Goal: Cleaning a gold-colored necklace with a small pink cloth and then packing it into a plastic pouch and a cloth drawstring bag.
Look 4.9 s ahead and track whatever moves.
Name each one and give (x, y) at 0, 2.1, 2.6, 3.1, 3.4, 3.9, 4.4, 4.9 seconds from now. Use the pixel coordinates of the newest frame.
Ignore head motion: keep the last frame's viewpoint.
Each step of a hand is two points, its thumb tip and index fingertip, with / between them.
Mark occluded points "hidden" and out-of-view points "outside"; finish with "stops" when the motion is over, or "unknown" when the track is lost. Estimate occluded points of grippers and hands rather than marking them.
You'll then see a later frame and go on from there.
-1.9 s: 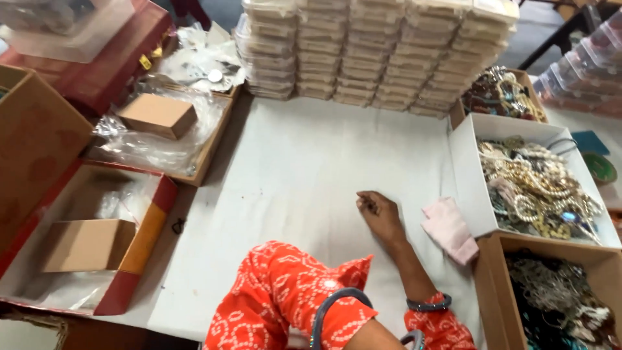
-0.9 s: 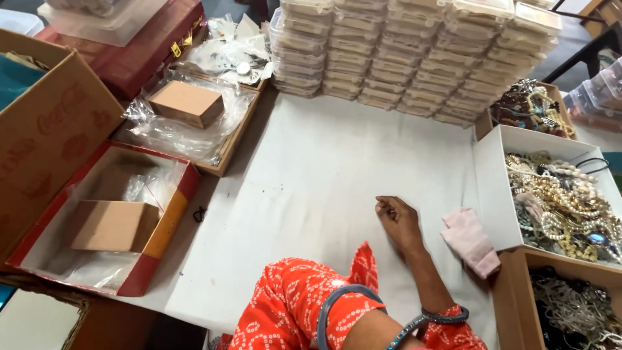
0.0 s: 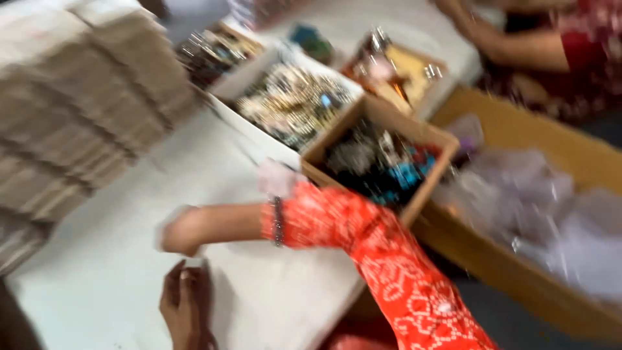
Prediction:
gold-colored beaded necklace: hidden (299, 2) outside outside outside outside (163, 101) (230, 244)
small pink cloth: (277, 179) (277, 179) (277, 179) (277, 179) (277, 179) (277, 179) (277, 179) (304, 141)
right hand: (186, 249)/(179, 251) outside outside outside outside outside outside (304, 145)/(300, 116)

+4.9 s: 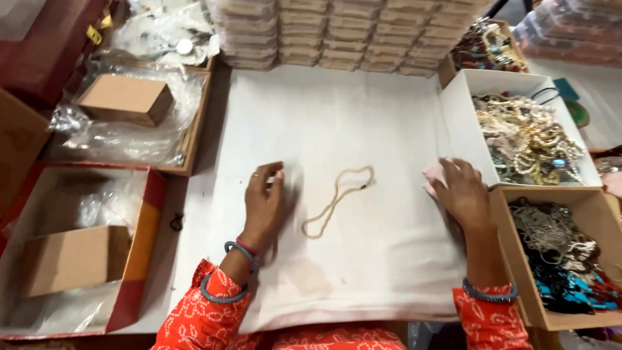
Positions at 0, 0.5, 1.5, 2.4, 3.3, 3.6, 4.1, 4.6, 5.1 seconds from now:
gold-colored beaded necklace: (336, 199) (343, 192) (336, 182) (353, 176) (380, 162) (354, 179) (327, 184) (374, 159) (362, 166)
small pink cloth: (434, 177) (423, 169) (337, 158) (401, 147) (330, 182) (413, 142) (407, 142) (406, 144) (418, 143)
left hand: (280, 174)/(281, 164) (332, 221)/(332, 193) (317, 211)/(314, 191) (314, 209)/(318, 194) (312, 210)/(316, 196) (312, 202)/(312, 193) (385, 178)/(382, 169) (410, 111)/(409, 106) (326, 194)/(322, 181)
right hand: (430, 179)/(442, 159) (425, 179)/(429, 155) (355, 177)/(340, 165) (408, 166)/(393, 154) (355, 189)/(341, 181) (423, 161)/(413, 146) (417, 157)/(411, 143) (416, 157)/(410, 143) (427, 152)/(423, 137)

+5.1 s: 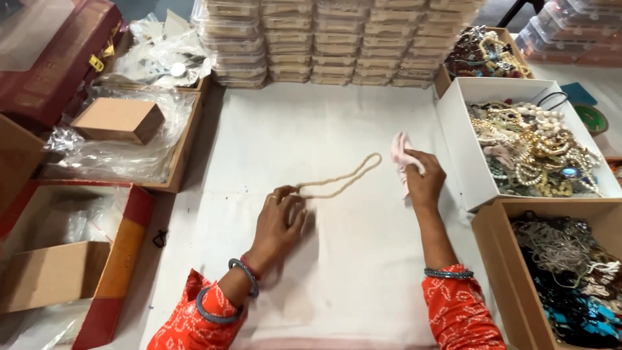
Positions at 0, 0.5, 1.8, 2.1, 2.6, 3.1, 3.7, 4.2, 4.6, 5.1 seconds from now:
gold-colored beaded necklace: (340, 183) (352, 173) (359, 184) (342, 192) (338, 191) (331, 192) (333, 193) (318, 202) (341, 200) (349, 199)
small pink cloth: (403, 157) (313, 196) (314, 197) (385, 161) (379, 166) (372, 181) (351, 175) (340, 186) (385, 162) (383, 163)
left hand: (305, 211)/(302, 199) (317, 227)/(318, 213) (303, 217)/(305, 206) (304, 216)/(305, 206) (301, 213)/(302, 204) (301, 212)/(297, 205) (313, 214)/(312, 200) (297, 207)/(293, 210) (305, 202)/(300, 201) (337, 202)/(332, 195)
right hand: (413, 167)/(407, 152) (338, 205)/(320, 191) (336, 209)/(316, 201) (390, 183)/(376, 169) (385, 189)/(369, 176) (386, 198)/(372, 181) (362, 192)/(348, 186) (355, 200)/(339, 192) (393, 178)/(385, 165) (394, 179)/(383, 167)

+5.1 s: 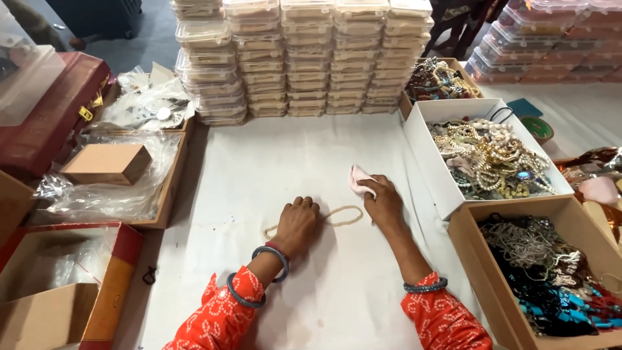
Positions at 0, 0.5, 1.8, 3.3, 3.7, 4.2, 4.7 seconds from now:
gold-colored beaded necklace: (330, 217) (329, 178) (335, 200) (317, 228) (325, 220) (323, 222) (335, 217)
small pink cloth: (360, 180) (360, 181) (295, 224) (335, 201) (364, 199) (351, 195) (377, 180)
left hand: (320, 221)/(314, 215) (329, 151)/(330, 140) (297, 254)/(299, 248) (296, 251)/(297, 248) (296, 251)/(296, 249) (295, 251)/(296, 248) (306, 226)/(302, 223)
right hand: (371, 194)/(360, 184) (370, 194)/(359, 183) (319, 235)/(298, 229) (351, 216)/(336, 208) (368, 215)/(357, 212) (363, 209)/(352, 197) (382, 197)/(375, 185)

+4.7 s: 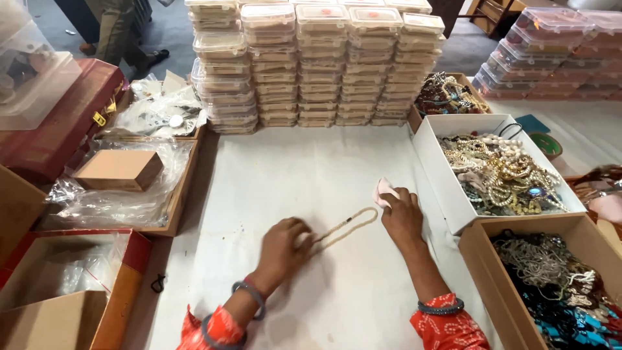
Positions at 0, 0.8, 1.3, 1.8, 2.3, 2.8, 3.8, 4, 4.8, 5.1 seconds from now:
gold-colored beaded necklace: (343, 228) (344, 195) (330, 219) (327, 229) (328, 240) (330, 239) (354, 216) (327, 234) (347, 215) (327, 232)
small pink cloth: (384, 192) (384, 195) (384, 194) (357, 204) (339, 212) (352, 209) (310, 238) (355, 209) (309, 236) (357, 207)
left hand: (313, 237)/(310, 234) (358, 161)/(360, 152) (306, 264)/(309, 251) (310, 267)/(307, 258) (308, 269)/(306, 261) (304, 265)/(301, 261) (297, 258)/(300, 252) (298, 260)/(302, 252) (304, 263)/(305, 247) (303, 262)/(301, 251)
right hand: (389, 209)/(382, 197) (391, 207)/(382, 196) (390, 205)/(383, 196) (369, 221)/(352, 211) (355, 226)/(337, 218) (365, 223)/(349, 215) (335, 245)/(315, 241) (365, 225)/(349, 216) (337, 243)/(312, 235) (370, 223)/(352, 212)

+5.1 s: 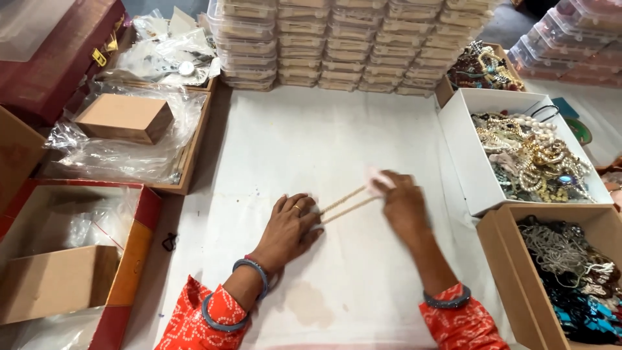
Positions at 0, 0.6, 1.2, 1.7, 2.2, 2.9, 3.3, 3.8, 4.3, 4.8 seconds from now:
gold-colored beaded necklace: (347, 204) (351, 208) (373, 196) (381, 169) (370, 203) (359, 213) (357, 213) (358, 212) (357, 214) (382, 200)
small pink cloth: (377, 181) (387, 184) (401, 176) (405, 176) (408, 171) (381, 182) (385, 185) (383, 183) (385, 185) (407, 175)
left hand: (319, 232)/(318, 220) (320, 232)/(315, 223) (357, 193)/(356, 188) (411, 133)/(409, 124) (337, 243)/(342, 225) (332, 245)/(338, 240) (330, 242)/(335, 238) (330, 239)/(331, 235) (327, 239)/(326, 233) (367, 206)/(361, 199)
right hand: (390, 199)/(371, 185) (399, 202)/(380, 188) (414, 191)/(401, 175) (416, 187)/(406, 172) (416, 187)/(409, 170) (396, 199)/(385, 188) (394, 203)/(386, 185) (391, 201)/(378, 187) (392, 200)/(380, 190) (417, 188)/(407, 175)

